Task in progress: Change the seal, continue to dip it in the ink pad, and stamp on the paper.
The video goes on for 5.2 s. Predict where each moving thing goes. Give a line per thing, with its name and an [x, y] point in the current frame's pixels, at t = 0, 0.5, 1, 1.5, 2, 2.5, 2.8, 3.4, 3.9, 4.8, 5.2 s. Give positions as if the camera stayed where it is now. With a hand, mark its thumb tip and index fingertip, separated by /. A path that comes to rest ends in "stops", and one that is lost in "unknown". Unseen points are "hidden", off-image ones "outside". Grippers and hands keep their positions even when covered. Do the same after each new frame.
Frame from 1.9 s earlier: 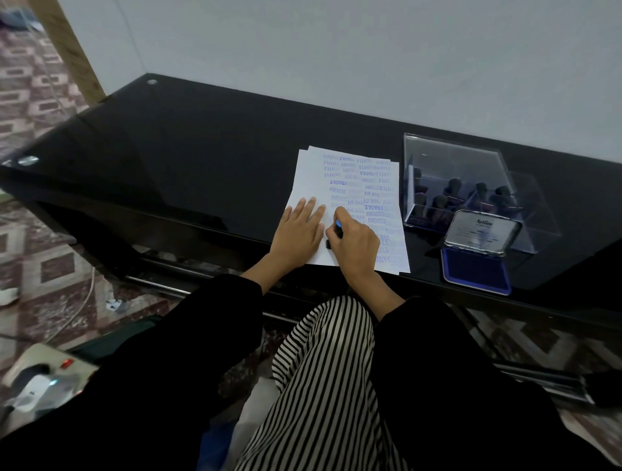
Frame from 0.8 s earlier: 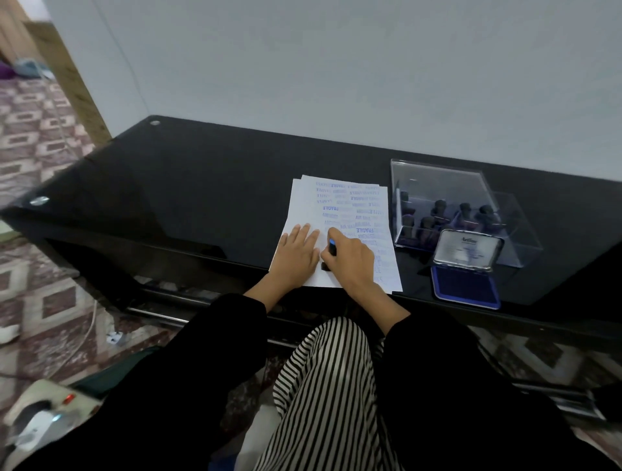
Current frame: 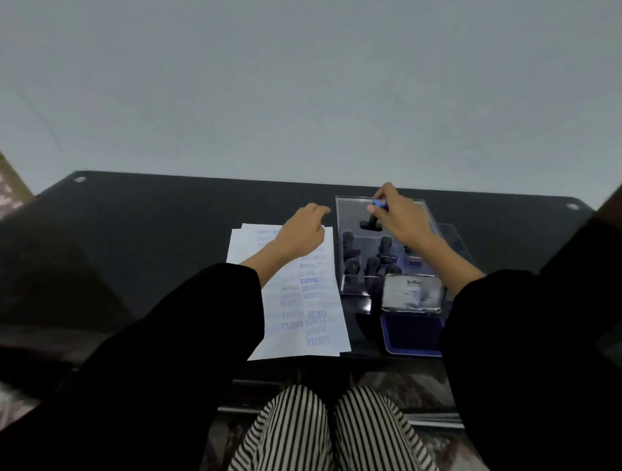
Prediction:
black rubber stamp with blue top: [374, 216] [372, 236] [371, 239] stops
black rubber stamp with blue top: [349, 244] [352, 239] [355, 235] [359, 230] [413, 229] [445, 304] [449, 334] [447, 327] [437, 326] stops
left hand: [317, 222]/[326, 206] [355, 236]/[350, 217] [351, 236]/[343, 214] [352, 234]/[345, 214] [367, 258]/[369, 242] [397, 331]/[377, 294] [408, 355]/[381, 306] [407, 353]/[383, 301] stops
right hand: [370, 203]/[378, 201] [365, 226]/[374, 216] [358, 226]/[360, 225] [353, 233]/[361, 240] [405, 223]/[415, 221] [432, 299]/[447, 293] [433, 327]/[452, 320] [430, 323]/[441, 311] [425, 308]/[436, 318] [429, 316]/[435, 322] [425, 321]/[433, 328]

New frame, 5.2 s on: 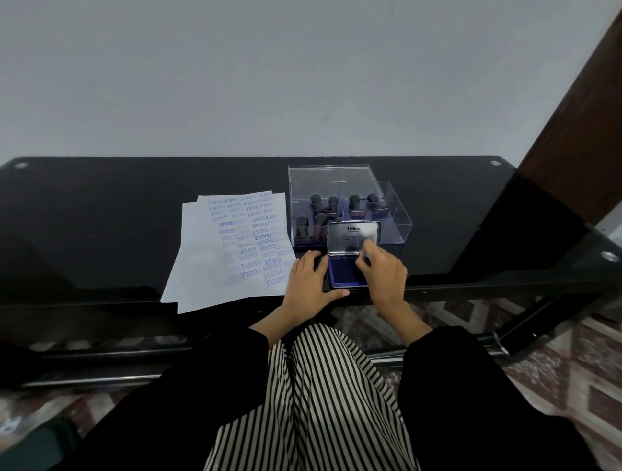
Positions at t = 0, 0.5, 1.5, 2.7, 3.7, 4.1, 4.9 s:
black rubber stamp with blue top: [367, 260] [369, 265] [366, 258] [248, 270] [250, 274] [250, 273] [324, 245]
left hand: [348, 286]/[329, 248] [348, 286]/[329, 248] [342, 288]/[322, 245] [231, 261]/[232, 242] [231, 263]/[232, 242] [232, 263]/[232, 242] [285, 258]/[287, 240]
right hand: [364, 261]/[368, 264] [366, 266]/[369, 270] [367, 248]/[371, 255] [240, 253]/[251, 256] [252, 276]/[251, 272] [251, 272]/[254, 270] [316, 238]/[325, 244]

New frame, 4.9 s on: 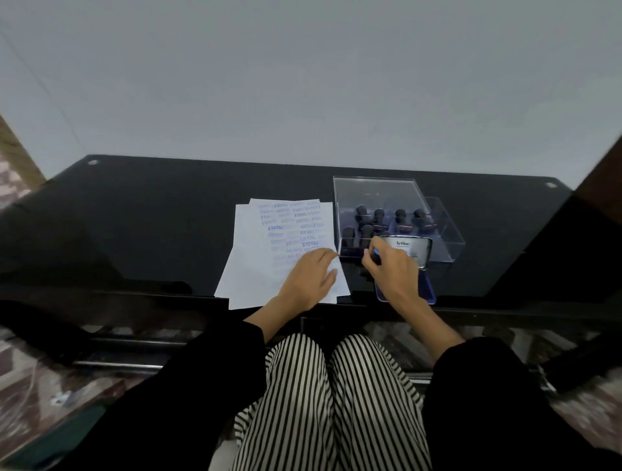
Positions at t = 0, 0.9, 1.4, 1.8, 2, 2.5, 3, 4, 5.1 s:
black rubber stamp with blue top: [375, 258] [396, 272] [395, 271] [396, 273] [396, 274] [384, 257] [305, 274] [300, 282] [302, 284]
left hand: [335, 267]/[337, 250] [393, 298]/[374, 262] [392, 299]/[374, 262] [391, 298]/[373, 262] [391, 299]/[374, 262] [362, 285]/[362, 257] [276, 255]/[276, 238] [278, 268]/[274, 246] [277, 268]/[274, 246]
right hand: [367, 250]/[376, 257] [390, 274]/[398, 276] [389, 272]/[397, 275] [389, 270]/[397, 275] [390, 271]/[398, 275] [380, 254]/[387, 261] [303, 263]/[310, 270] [299, 267]/[305, 278] [300, 278]/[305, 283]

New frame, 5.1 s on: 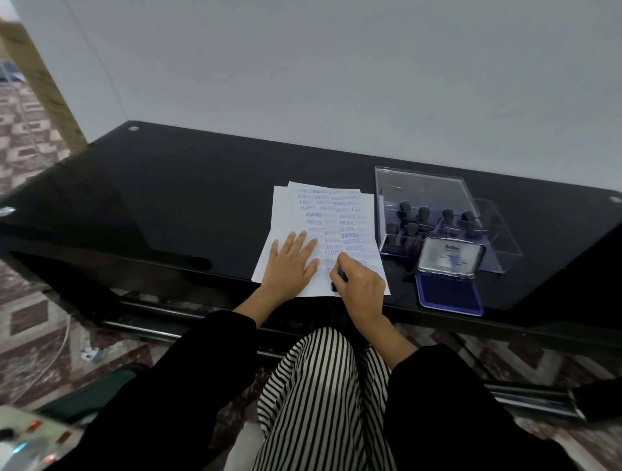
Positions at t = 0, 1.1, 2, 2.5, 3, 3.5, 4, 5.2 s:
black rubber stamp with blue top: [340, 278] [437, 267] [442, 276] [444, 287] [440, 277] [441, 273] [372, 258] [318, 270]
left hand: [315, 258]/[313, 234] [401, 276]/[401, 259] [437, 307]/[417, 262] [436, 307]/[417, 262] [435, 308]/[415, 262] [436, 308]/[417, 263] [338, 248]/[332, 227] [307, 252]/[307, 230]
right hand: [338, 271]/[344, 277] [432, 254]/[438, 261] [434, 279]/[446, 282] [438, 287]/[450, 293] [435, 279]/[445, 280] [440, 268]/[446, 274] [369, 247]/[375, 254] [311, 261]/[322, 268]

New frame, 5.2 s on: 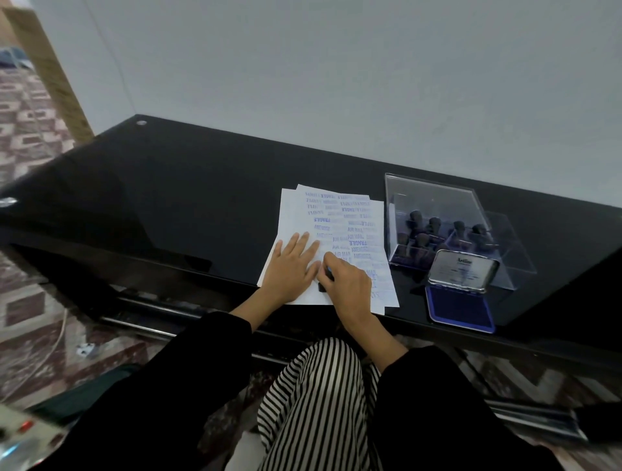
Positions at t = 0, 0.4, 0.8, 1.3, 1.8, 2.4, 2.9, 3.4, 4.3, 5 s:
black rubber stamp with blue top: [327, 279] [327, 280] [327, 279] [327, 278] [391, 272] [472, 280] [508, 297] [466, 283] [469, 288] [460, 294]
left hand: [315, 259]/[315, 236] [315, 259]/[315, 236] [315, 259]/[315, 236] [315, 260]/[315, 237] [323, 259]/[316, 237] [391, 276]/[390, 264] [468, 332]/[444, 276] [463, 330]/[426, 265] [442, 323]/[424, 279] [429, 334]/[420, 298]
right hand: [320, 269]/[331, 277] [325, 261]/[333, 279] [324, 262]/[333, 279] [323, 266]/[333, 271] [388, 258]/[396, 268] [467, 269]/[472, 274] [499, 285]/[510, 296] [462, 270]/[468, 274] [463, 276]/[469, 281] [457, 278]/[466, 294]

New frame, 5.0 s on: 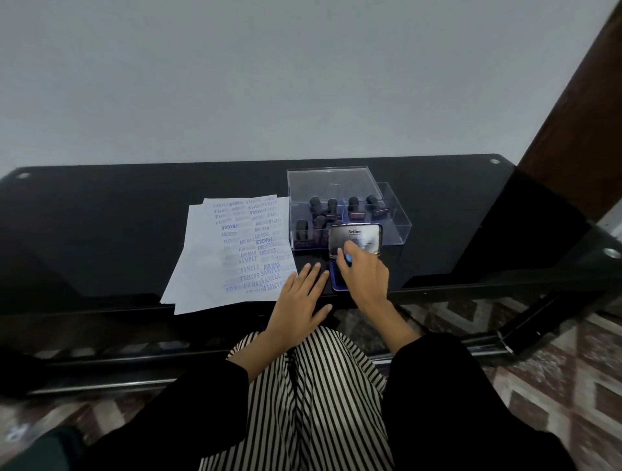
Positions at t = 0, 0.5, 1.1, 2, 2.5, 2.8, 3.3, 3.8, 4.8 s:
black rubber stamp with blue top: [348, 260] [349, 261] [346, 254] [347, 259] [348, 254] [348, 257] [348, 255] [321, 220] [205, 193]
left hand: [331, 303]/[323, 273] [330, 305]/[319, 277] [330, 304]/[320, 274] [330, 305]/[319, 274] [330, 305]/[319, 276] [331, 306]/[319, 277] [332, 309]/[320, 278] [269, 241]/[267, 219] [211, 222]/[211, 208]
right hand: [342, 247]/[352, 259] [343, 245]/[349, 264] [342, 250]/[348, 256] [343, 245]/[348, 259] [343, 251]/[348, 257] [341, 250]/[347, 258] [341, 252]/[347, 259] [314, 212]/[320, 226] [191, 179]/[203, 188]

